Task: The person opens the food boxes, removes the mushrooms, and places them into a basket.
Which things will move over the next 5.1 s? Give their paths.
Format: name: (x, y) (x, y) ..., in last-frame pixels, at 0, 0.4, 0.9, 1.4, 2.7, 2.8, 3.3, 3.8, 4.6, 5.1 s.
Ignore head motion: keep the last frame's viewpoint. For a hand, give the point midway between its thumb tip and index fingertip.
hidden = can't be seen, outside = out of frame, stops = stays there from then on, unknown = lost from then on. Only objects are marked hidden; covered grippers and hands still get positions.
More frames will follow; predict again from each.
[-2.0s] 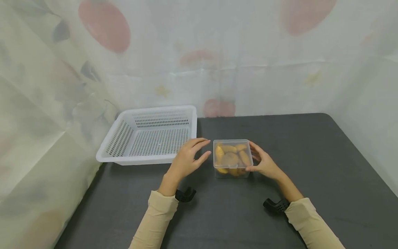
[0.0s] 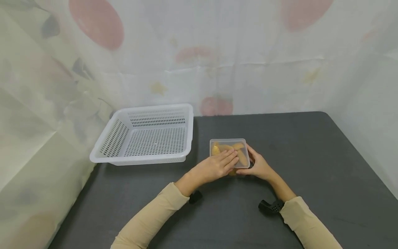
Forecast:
clear hinged food box lid: (229, 153) (229, 153) (230, 153) (229, 153) (230, 152) (229, 151) (229, 148) (229, 145) (229, 143) (228, 142)
left hand: (230, 165) (231, 165) (232, 165) (230, 166) (229, 163) (228, 162) (227, 156) (226, 153) (210, 157) (209, 160)

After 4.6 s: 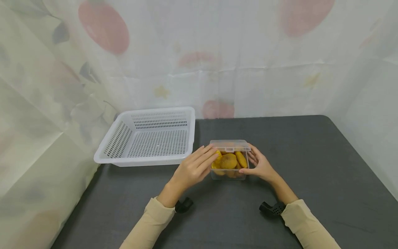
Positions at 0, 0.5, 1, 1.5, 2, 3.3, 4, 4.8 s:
clear hinged food box lid: (229, 145) (229, 144) (229, 142) (229, 137) (229, 133) (227, 128) stops
left hand: (211, 159) (210, 162) (210, 157) (211, 148) (212, 140) (215, 126) (214, 124) (222, 142)

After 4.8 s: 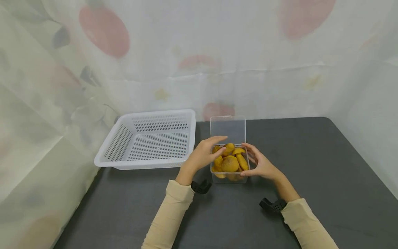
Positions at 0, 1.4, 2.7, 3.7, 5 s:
yellow mushroom: (228, 149) (226, 145) (208, 139) (184, 135) (179, 151)
left hand: (222, 145) (228, 143) (207, 135) (181, 130) (182, 135)

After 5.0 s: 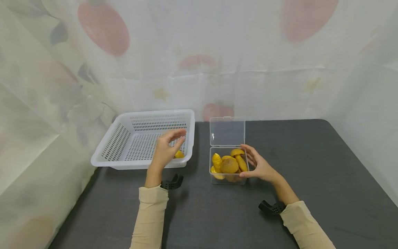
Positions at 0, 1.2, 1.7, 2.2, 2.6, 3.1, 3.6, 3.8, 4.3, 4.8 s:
yellow mushroom: (229, 165) (229, 165) (229, 165) (230, 165) (230, 165) (231, 165) (230, 160) (229, 158) (219, 150) (208, 143)
left hand: (181, 136) (217, 155) (226, 164) (227, 167) (228, 168) (229, 167) (225, 159) (224, 156) (213, 148) (200, 142)

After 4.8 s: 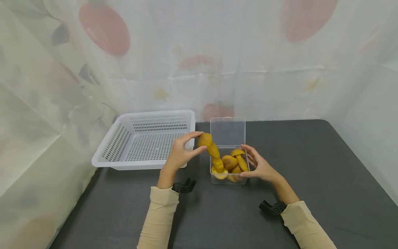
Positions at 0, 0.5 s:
yellow mushroom: (208, 144) (197, 140)
left hand: (200, 142) (188, 139)

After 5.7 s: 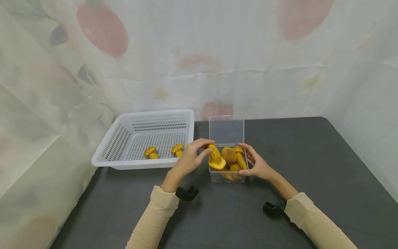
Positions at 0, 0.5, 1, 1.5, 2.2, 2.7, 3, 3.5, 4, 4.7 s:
yellow mushroom: (216, 158) (209, 154) (202, 145) (191, 141) (173, 140) (167, 147) (164, 157) stops
left hand: (210, 148) (202, 144) (190, 139) (178, 136) (159, 135) (154, 140) (154, 142) (164, 143) (176, 143) (195, 144)

